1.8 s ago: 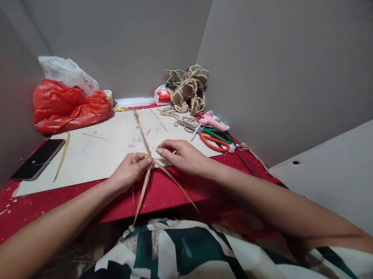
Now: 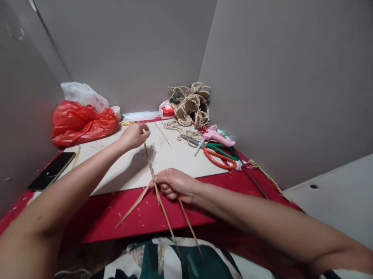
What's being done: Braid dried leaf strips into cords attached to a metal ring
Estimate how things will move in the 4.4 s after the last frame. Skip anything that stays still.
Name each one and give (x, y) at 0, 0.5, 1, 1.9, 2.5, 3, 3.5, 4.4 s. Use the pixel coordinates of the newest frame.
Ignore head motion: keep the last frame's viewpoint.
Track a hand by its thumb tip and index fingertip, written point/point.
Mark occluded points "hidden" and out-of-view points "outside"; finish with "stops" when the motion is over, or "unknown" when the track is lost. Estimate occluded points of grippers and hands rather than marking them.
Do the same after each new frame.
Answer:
thin dried leaf strip: (163, 135) (153, 135) (140, 136) (150, 186) hidden hidden hidden hidden
left hand: (149, 133)/(149, 134) (159, 128)/(156, 124) (144, 136)/(146, 131) (153, 196)/(156, 187) (155, 181)/(158, 174) (153, 181)/(153, 185) (155, 178)/(151, 185) (158, 180)/(152, 189)
right hand: (153, 181)/(152, 187) (152, 180)/(152, 186) (153, 176)/(153, 184) (152, 179)/(160, 184) (153, 178)/(159, 185) (153, 178)/(157, 185) (154, 179)/(154, 188) (159, 186)/(163, 198)

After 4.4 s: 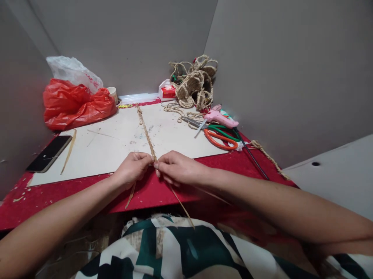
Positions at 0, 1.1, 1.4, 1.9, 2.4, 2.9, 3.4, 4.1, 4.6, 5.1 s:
left hand: (156, 160)/(149, 169) (153, 161)/(151, 168) (148, 163)/(144, 173) (140, 174)/(142, 173) (140, 159)/(142, 157) (150, 162)/(153, 171) (152, 161)/(151, 168) (156, 162)/(155, 172) (158, 164)/(155, 170) (155, 162)/(152, 169)
right hand: (156, 166)/(160, 177) (149, 161)/(157, 166) (151, 163)/(152, 170) (146, 167)/(157, 169) (149, 165)/(152, 168) (154, 164)/(155, 171) (155, 164)/(155, 173) (161, 166)/(163, 176) (159, 194)/(161, 199) (152, 157)/(154, 167)

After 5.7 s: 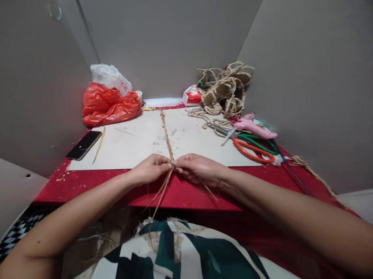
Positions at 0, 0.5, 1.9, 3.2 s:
wide dried leaf strip: (100, 145) (100, 145) (143, 158) (159, 189)
left hand: (175, 166)/(177, 174) (165, 179)/(165, 176) (146, 158)/(152, 152) (168, 167)/(162, 171)
right hand: (171, 164)/(181, 171) (167, 165)/(180, 174) (166, 163)/(170, 173) (166, 164)/(178, 174)

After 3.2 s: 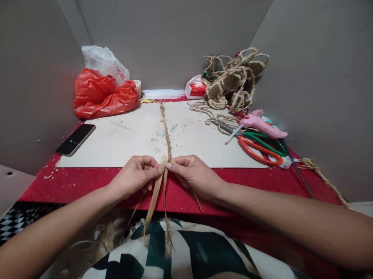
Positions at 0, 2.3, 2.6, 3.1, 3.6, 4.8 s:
wide dried leaf strip: (155, 195) (171, 205) (170, 200) (185, 208) (195, 212) (273, 247)
short dried leaf sliver: hidden (90, 113) (110, 128) stops
left hand: (166, 168)/(158, 173) (100, 122)/(95, 117) (163, 159)/(158, 165) (168, 164)/(169, 165) (171, 160)/(168, 161) (167, 162)/(160, 164)
right hand: (164, 165)/(176, 177) (164, 166)/(168, 175) (166, 163)/(174, 174) (169, 163)/(177, 171) (168, 166)/(173, 174) (214, 173)/(220, 176)

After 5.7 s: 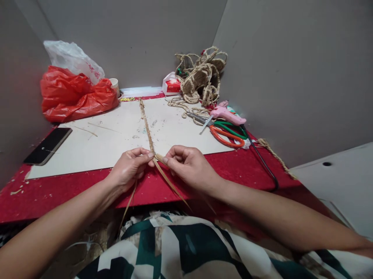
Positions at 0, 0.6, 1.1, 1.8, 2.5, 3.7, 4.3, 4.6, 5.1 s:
wide dried leaf strip: (188, 178) (180, 187) (186, 182) (183, 186) (158, 169) (139, 200) (174, 200) (183, 196) (185, 192)
left hand: (155, 154)/(151, 157) (156, 153)/(153, 160) (157, 156)/(152, 157) (158, 157)/(155, 160) (161, 160)/(155, 160) (149, 168)/(145, 176) (146, 162)/(147, 165) (154, 166)/(154, 174) (158, 162)/(154, 173)
right hand: (162, 160)/(169, 166) (159, 161)/(166, 169) (164, 153)/(165, 161) (160, 160)/(168, 166) (156, 183)/(159, 184) (150, 163)/(154, 171) (149, 165)/(151, 173) (153, 167)/(156, 173) (157, 166)/(162, 175)

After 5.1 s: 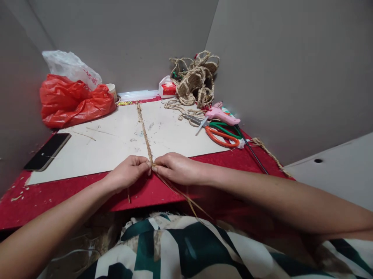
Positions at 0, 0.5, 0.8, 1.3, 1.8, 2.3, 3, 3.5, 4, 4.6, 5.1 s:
braided dried leaf cord: (146, 140) (150, 143) (147, 144) (145, 143) (147, 145) (146, 145) (146, 142) (147, 144) (143, 140) (144, 136) (134, 120)
wide dried leaf strip: (181, 193) (164, 195) (154, 197) (137, 212) (131, 221) (117, 246) (119, 230) (120, 220) (114, 213) hidden hidden
left hand: (154, 164)/(150, 175) (160, 163)/(153, 177) (159, 168)/(158, 175) (156, 169)/(156, 179) (147, 174)/(146, 181) (148, 185)/(147, 194) (154, 169)/(152, 179) (156, 166)/(152, 180) (153, 164)/(150, 177) (151, 149)/(146, 161) (138, 128)/(137, 138)
right hand: (154, 168)/(159, 177) (157, 176)/(158, 184) (162, 212)/(171, 215) (145, 170)/(157, 181) (149, 166)/(154, 177) (151, 170)/(149, 176) (155, 171)/(159, 181) (155, 181)/(159, 189) (145, 128)/(150, 137) (130, 108)/(133, 108) (127, 79)/(130, 82)

